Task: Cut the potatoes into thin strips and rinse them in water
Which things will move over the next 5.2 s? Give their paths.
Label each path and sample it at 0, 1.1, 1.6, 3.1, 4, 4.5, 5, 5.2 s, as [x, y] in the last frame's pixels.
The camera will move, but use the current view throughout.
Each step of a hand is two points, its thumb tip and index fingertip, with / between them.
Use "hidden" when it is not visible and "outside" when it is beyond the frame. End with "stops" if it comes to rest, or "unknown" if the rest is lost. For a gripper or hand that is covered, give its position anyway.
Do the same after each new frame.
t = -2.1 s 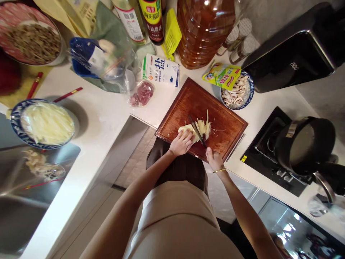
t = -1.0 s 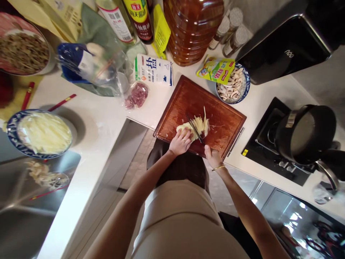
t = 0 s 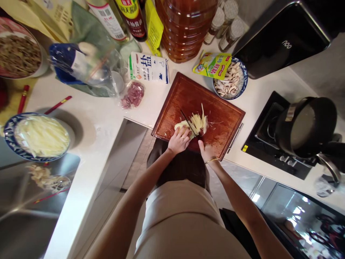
black kitchen knife: hidden [189, 126] [194, 130] [191, 129] [192, 129] [192, 128] [191, 130] [196, 123]

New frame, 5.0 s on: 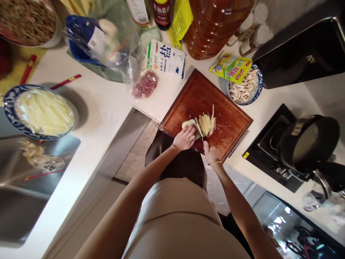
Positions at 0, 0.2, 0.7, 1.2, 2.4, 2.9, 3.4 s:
black kitchen knife: [198, 129] [204, 123] [200, 128] [200, 129] [218, 126] [200, 132] hidden
stack of potato slices: [190, 127] [192, 128] [191, 128] [191, 128] [197, 133] [191, 127] [190, 128]
left hand: [195, 140]/[197, 134] [195, 140]/[197, 132] [195, 140]/[197, 133] [195, 140]/[196, 134] [200, 126]/[206, 119] [193, 141]/[198, 135] [192, 141]/[197, 134]
right hand: [205, 140]/[203, 151] [213, 140]/[208, 153] [210, 144]/[209, 156] [210, 145]/[209, 157] [223, 147]/[215, 158] [208, 147]/[202, 156] unknown

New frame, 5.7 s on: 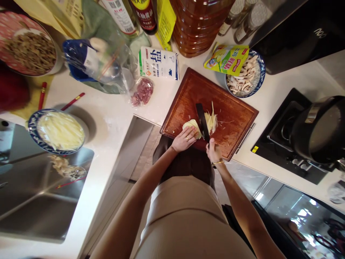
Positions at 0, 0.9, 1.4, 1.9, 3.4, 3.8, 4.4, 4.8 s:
black kitchen knife: [203, 123] [202, 125] [202, 125] [199, 129] [204, 122] [202, 126] [200, 133] [199, 131]

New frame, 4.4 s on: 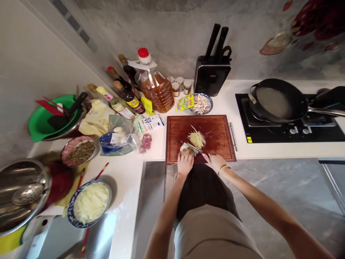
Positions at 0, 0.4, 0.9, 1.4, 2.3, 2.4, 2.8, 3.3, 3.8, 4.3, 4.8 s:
black kitchen knife: [194, 147] [193, 147] [191, 147] [193, 143] [193, 148] [192, 144] [194, 137] [196, 142] [200, 144] [204, 148] [213, 140]
left hand: [193, 158]/[193, 151] [193, 158]/[193, 151] [193, 158]/[193, 150] [194, 159]/[194, 150] [194, 159]/[194, 152] [194, 158]/[194, 151] [192, 154]/[192, 148] [193, 137]/[190, 134] [201, 140]/[194, 136] [181, 126]/[181, 126] [187, 132]/[190, 131]
right hand: [203, 155]/[207, 158] [203, 153]/[207, 157] [203, 155]/[208, 158] [205, 152]/[206, 156] [203, 154]/[207, 156] [204, 151]/[206, 156] [206, 146]/[208, 156] [203, 147]/[208, 146] [208, 149]/[213, 148] [219, 157]/[221, 159] [225, 153]/[225, 164]

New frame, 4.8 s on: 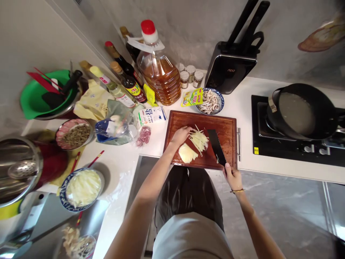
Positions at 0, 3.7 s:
black kitchen knife: [216, 146] [194, 145]
left hand: [189, 132]/[193, 131] [191, 161]/[191, 153]
right hand: [226, 164]/[224, 174] [206, 159]/[209, 162]

